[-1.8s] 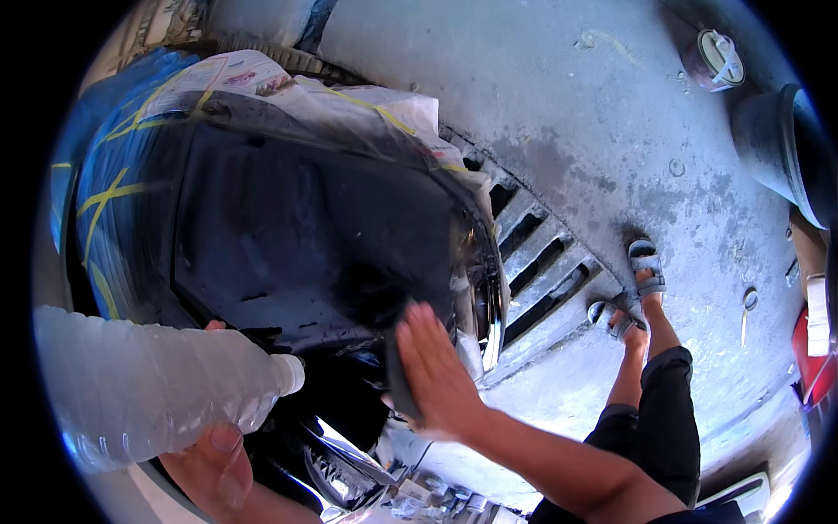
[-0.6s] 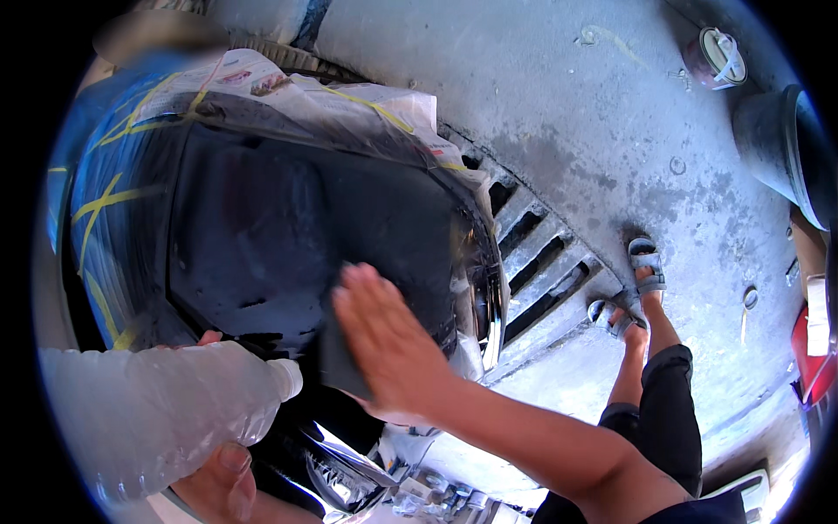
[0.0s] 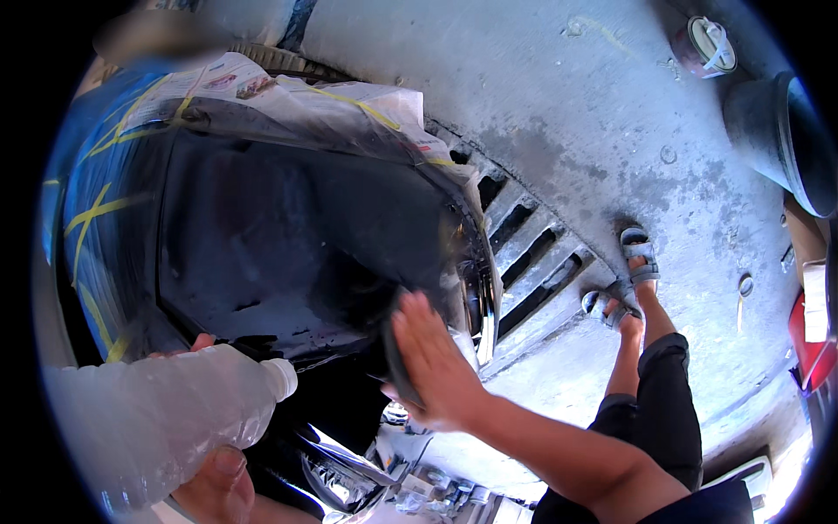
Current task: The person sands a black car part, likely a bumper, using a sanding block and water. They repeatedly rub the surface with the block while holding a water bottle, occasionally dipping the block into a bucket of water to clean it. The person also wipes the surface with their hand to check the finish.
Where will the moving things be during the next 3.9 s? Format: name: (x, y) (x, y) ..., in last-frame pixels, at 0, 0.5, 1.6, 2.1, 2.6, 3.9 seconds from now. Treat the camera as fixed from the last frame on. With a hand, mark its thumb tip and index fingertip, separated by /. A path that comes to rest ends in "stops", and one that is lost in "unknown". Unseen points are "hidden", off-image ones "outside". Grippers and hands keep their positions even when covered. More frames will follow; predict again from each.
clear plastic water bottle: (160, 419) (166, 414) hidden (181, 404) (189, 403) (183, 406)
dark gray sandpaper block: (399, 356) (386, 333) (409, 377) (380, 295) (412, 358) (395, 376)
right hand: (383, 386)/(398, 313) (364, 361)/(390, 289) (389, 391)/(416, 335) (364, 323)/(402, 262) (388, 377)/(424, 320) (387, 399)/(398, 331)

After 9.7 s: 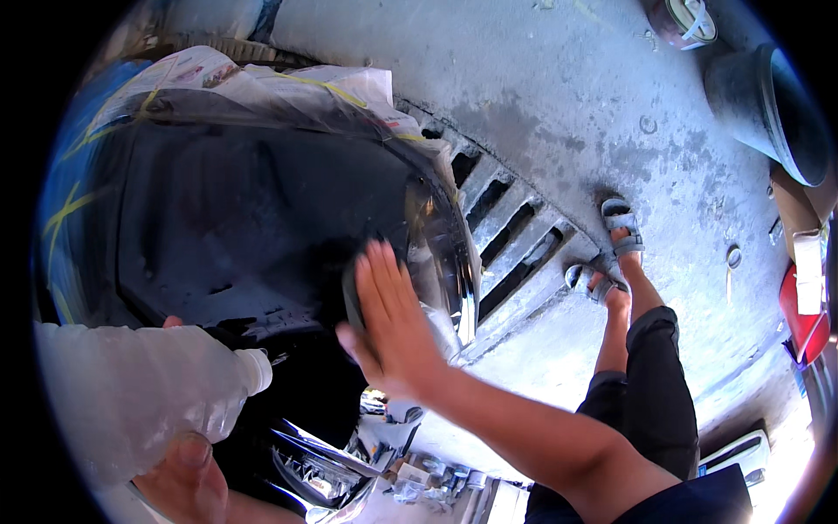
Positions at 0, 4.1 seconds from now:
dark gray sandpaper block: (356, 304) (296, 304)
right hand: (340, 338)/(369, 262) (308, 335)/(281, 242)

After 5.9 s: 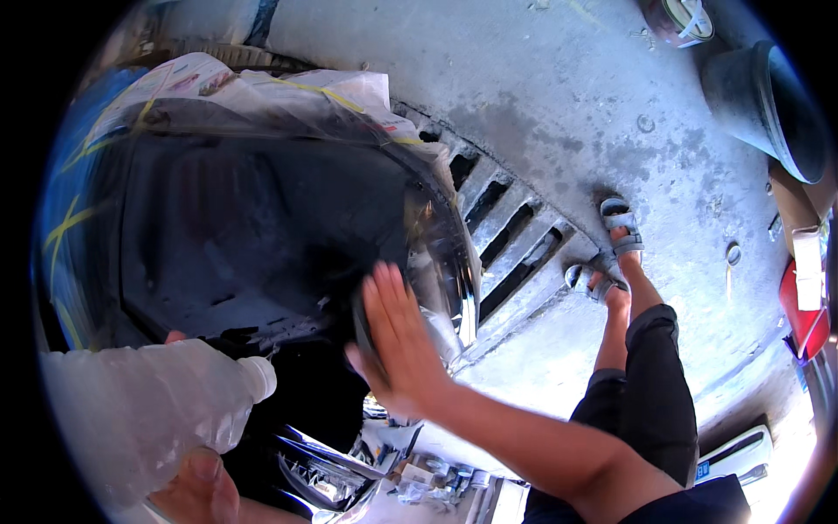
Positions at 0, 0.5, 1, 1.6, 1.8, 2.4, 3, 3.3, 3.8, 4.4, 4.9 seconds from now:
dark gray sandpaper block: (367, 330) (350, 293) (382, 383) (294, 333) (365, 382) (285, 331) (359, 360) (372, 365) (361, 350) (368, 355) (377, 365)
right hand: (348, 352)/(368, 281) (342, 346)/(364, 271) (361, 396)/(371, 323) (315, 375)/(300, 284) (354, 403)/(339, 328) (306, 377)/(280, 282) (343, 382)/(340, 302) (355, 383)/(351, 306) (344, 370)/(351, 286) (351, 374)/(368, 304) (354, 366)/(382, 294)

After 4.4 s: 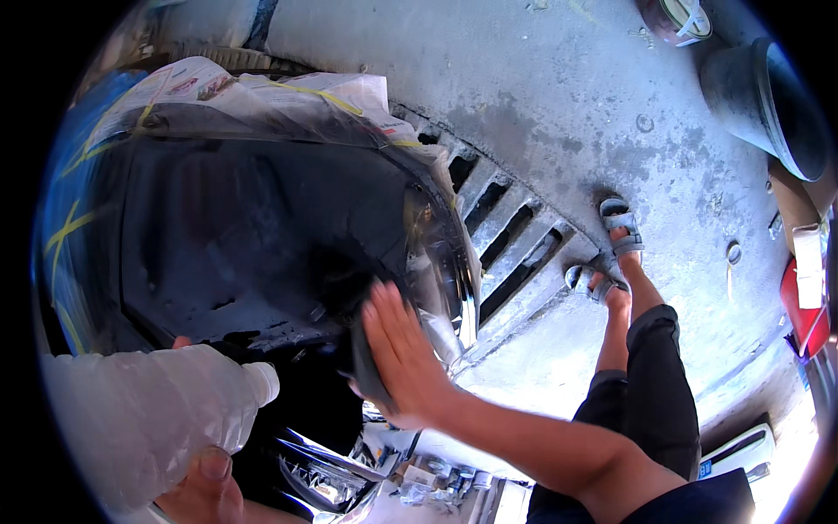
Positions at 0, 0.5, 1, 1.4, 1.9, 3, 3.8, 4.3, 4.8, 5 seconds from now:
clear plastic water bottle: (155, 419) (148, 418) (146, 412) (148, 410) hidden hidden hidden (151, 412) (152, 410) (152, 401)
dark gray sandpaper block: (369, 356) (378, 366) (311, 318) (308, 333) (361, 356) (364, 348) (363, 329) (309, 298) (357, 351) (340, 323)
left hand: (202, 445)/(101, 382) (181, 440)/(95, 376) (200, 435)/(122, 367) (203, 431)/(116, 365) unknown
right hand: (351, 375)/(369, 305) (354, 368)/(383, 295) (318, 360)/(328, 267) (313, 370)/(316, 277) (337, 378)/(339, 296) (346, 378)/(337, 289) (339, 359)/(350, 272) (308, 339)/(328, 252) (339, 376)/(357, 296) (326, 346)/(351, 265)

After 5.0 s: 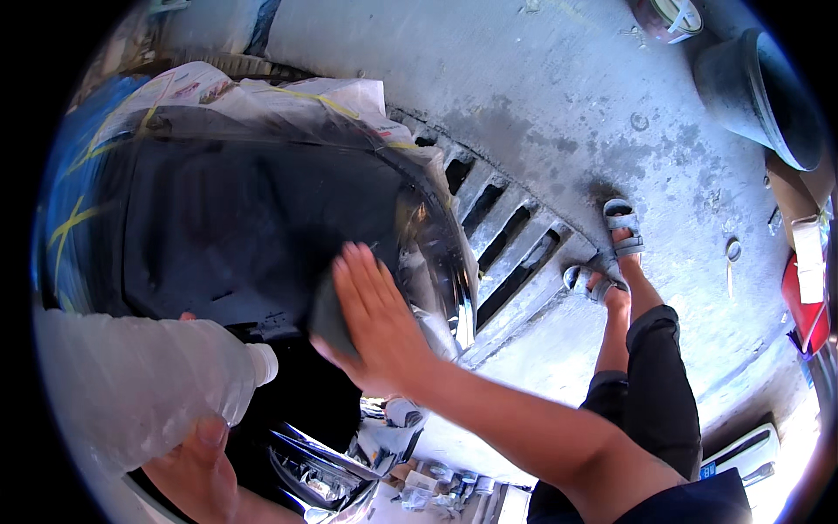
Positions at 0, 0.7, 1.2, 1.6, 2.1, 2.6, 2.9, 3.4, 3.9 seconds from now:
clear plastic water bottle: (147, 383) (227, 421) (472, 425) (448, 423) (489, 445) (482, 446) (491, 458) (497, 449) (589, 433)
dark gray sandpaper block: (331, 318) (487, 393) (480, 403) (448, 423) (491, 427) (492, 435) (494, 444) (515, 441) (625, 418)
left hand: (200, 403)/(125, 345) (344, 407)/(266, 335) (386, 423)/(366, 366) (340, 296)/(292, 239) (404, 361)/(391, 303) (399, 307)/(363, 250) (408, 383)/(398, 329) (419, 321)/(384, 264) (502, 412)/(476, 369)
right hand: (318, 342)/(342, 262) (464, 413)/(458, 368) (464, 437)/(459, 371) (465, 449)/(441, 362) (492, 457)/(480, 389) (492, 465)/(477, 390) (491, 479)/(479, 404) (509, 472)/(500, 395) (600, 456)/(604, 381)

